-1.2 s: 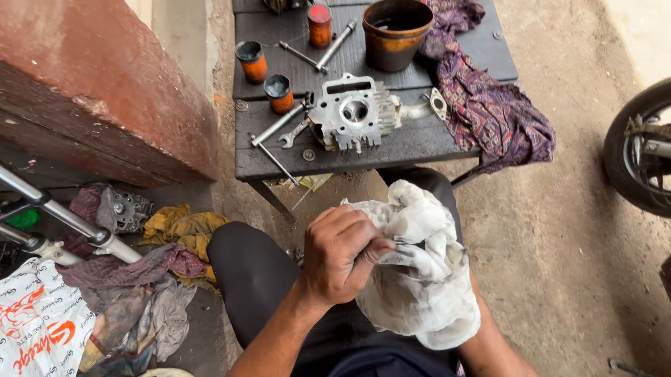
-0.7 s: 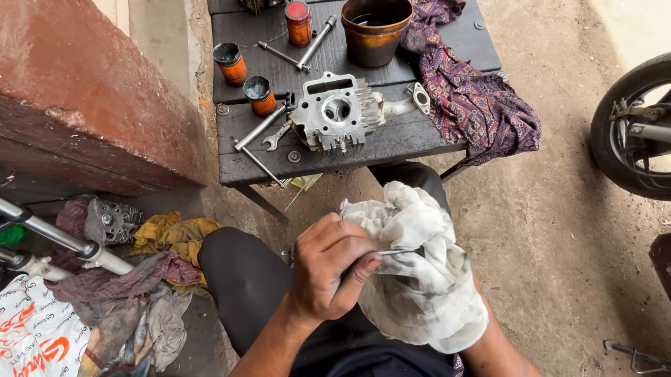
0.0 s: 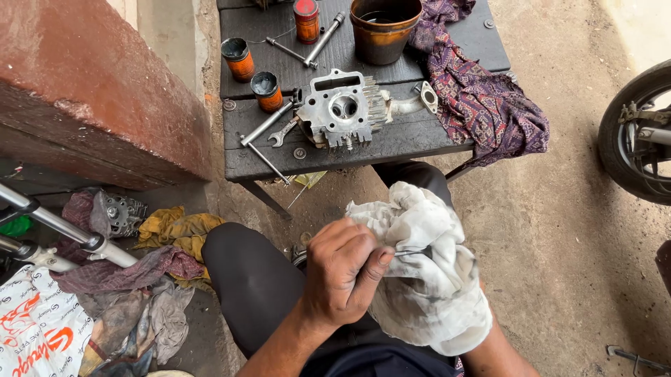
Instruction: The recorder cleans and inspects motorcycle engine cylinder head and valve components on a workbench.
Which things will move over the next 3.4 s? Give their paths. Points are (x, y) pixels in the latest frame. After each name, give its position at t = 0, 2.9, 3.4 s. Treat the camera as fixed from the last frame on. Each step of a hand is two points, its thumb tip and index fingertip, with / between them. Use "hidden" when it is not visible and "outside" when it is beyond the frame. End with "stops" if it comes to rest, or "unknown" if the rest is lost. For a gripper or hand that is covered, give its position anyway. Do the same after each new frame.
white cleaning rag: (428, 270) (414, 287) (418, 239)
steel engine valve: (411, 251) hidden (472, 190)
left hand: (395, 255)/(374, 261) (396, 281)/(394, 266) (443, 299)/(442, 285)

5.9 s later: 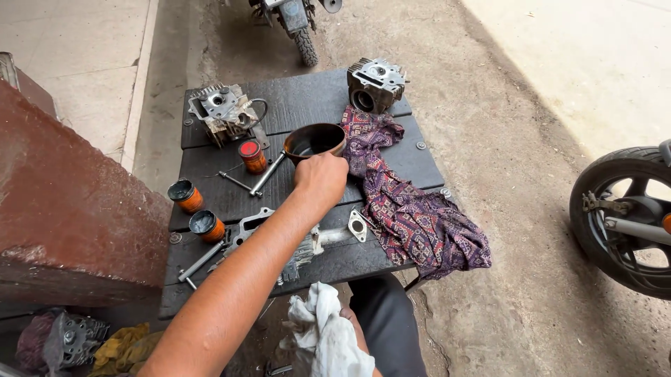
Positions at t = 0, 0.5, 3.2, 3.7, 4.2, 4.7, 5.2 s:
white cleaning rag: hidden hidden hidden hidden (341, 362) (350, 347) (334, 354)
steel engine valve: hidden hidden hidden (302, 339) (313, 333) (321, 314) (331, 336)
left hand: (332, 177)/(334, 177) (332, 178)/(333, 175) (293, 335)/(283, 354) (294, 342)/(295, 335) (294, 340)/(287, 353) (287, 344)/(290, 339) (323, 350)/(319, 349)

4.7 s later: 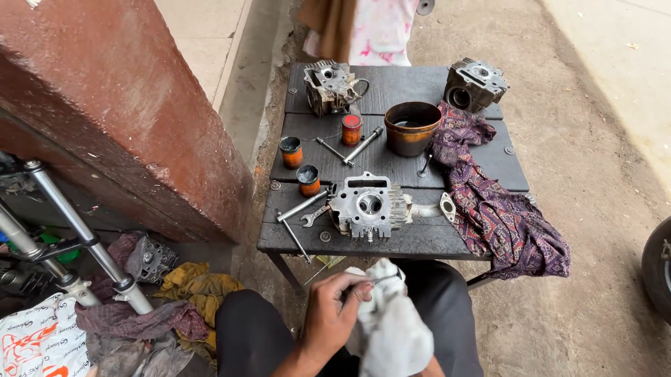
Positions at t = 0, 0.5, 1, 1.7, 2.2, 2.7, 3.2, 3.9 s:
white cleaning rag: (392, 323) (388, 318) (374, 318) (376, 342) (381, 351) (386, 339) (379, 339) (377, 330)
steel engine valve: (382, 280) (388, 301) (401, 277) (389, 273) (412, 302) (385, 297) (364, 298) (365, 293)
left hand: (369, 286)/(370, 284) (387, 307)/(382, 306) (367, 301)/(366, 295) (386, 279)/(393, 276) (403, 302)/(402, 297) (386, 305)/(380, 292) (359, 287)/(355, 321) (356, 298)/(352, 296)
right hand: (402, 304)/(390, 296) (408, 293)/(387, 291) (386, 294)/(380, 281) (395, 292)/(388, 286) (412, 291)/(400, 286) (409, 295)/(390, 287) (389, 302)/(377, 296) (391, 306)/(380, 290)

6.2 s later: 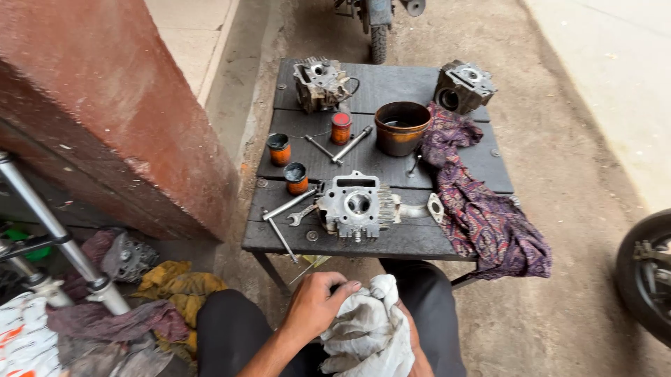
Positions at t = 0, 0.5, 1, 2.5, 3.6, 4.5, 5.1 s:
white cleaning rag: hidden hidden (372, 329) (381, 335) (375, 319) (333, 242) (358, 266)
steel engine valve: (361, 289) (362, 291) (358, 289) hidden hidden (397, 163) (397, 163)
cylinder head with intake pipe: (360, 206) (360, 206) (360, 206) (360, 206) (360, 206) (370, 203) (399, 219)
left hand: (358, 285)/(350, 292) (359, 292)/(356, 295) (356, 293)/(355, 287) (371, 302)/(372, 294) (414, 159)/(399, 155) (366, 213)/(372, 196) (369, 233)/(379, 214)

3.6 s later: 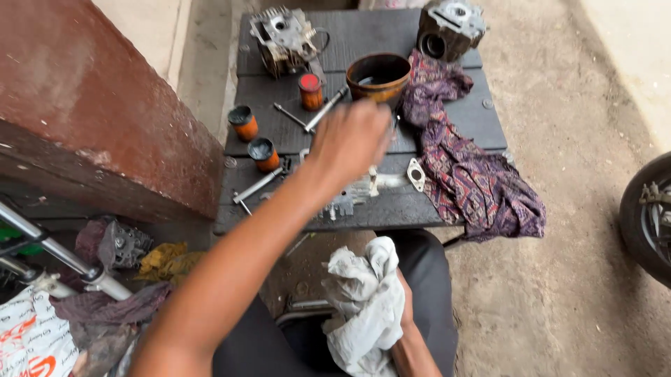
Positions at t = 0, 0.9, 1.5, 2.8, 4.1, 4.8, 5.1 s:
white cleaning rag: (365, 304) (308, 234) (336, 256) (331, 235) (344, 250) (344, 241) (345, 255)
cylinder head with intake pipe: (348, 191) (356, 183) (385, 200) (373, 195) (371, 196) stops
left hand: (390, 134)/(374, 132) (340, 199)/(346, 180) (346, 220)/(355, 200) (334, 220)/(365, 207) (341, 222)/(331, 214) (335, 201)/(335, 203) (337, 230)/(363, 211)
right hand: (398, 275)/(374, 264) (429, 172)/(409, 172) (419, 132)/(406, 141) (415, 137)/(404, 141) (405, 126)/(394, 131) (397, 117)/(386, 121) (396, 117)/(383, 121)

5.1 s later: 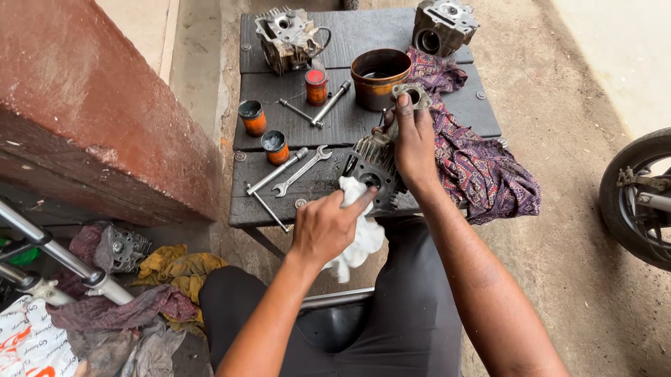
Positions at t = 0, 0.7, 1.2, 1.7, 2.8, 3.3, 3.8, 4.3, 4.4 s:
white cleaning rag: (356, 230) (341, 263) (358, 224) (359, 231) (353, 245) (374, 252) (311, 232) (368, 242) (367, 244)
left hand: (348, 208)/(373, 188) (345, 212)/(346, 203) (347, 204)/(372, 183) (333, 199)/(329, 158) (365, 213)/(360, 196) (362, 223)/(365, 192) (359, 202)/(369, 177) (368, 200)/(366, 188) (363, 206)/(363, 186)

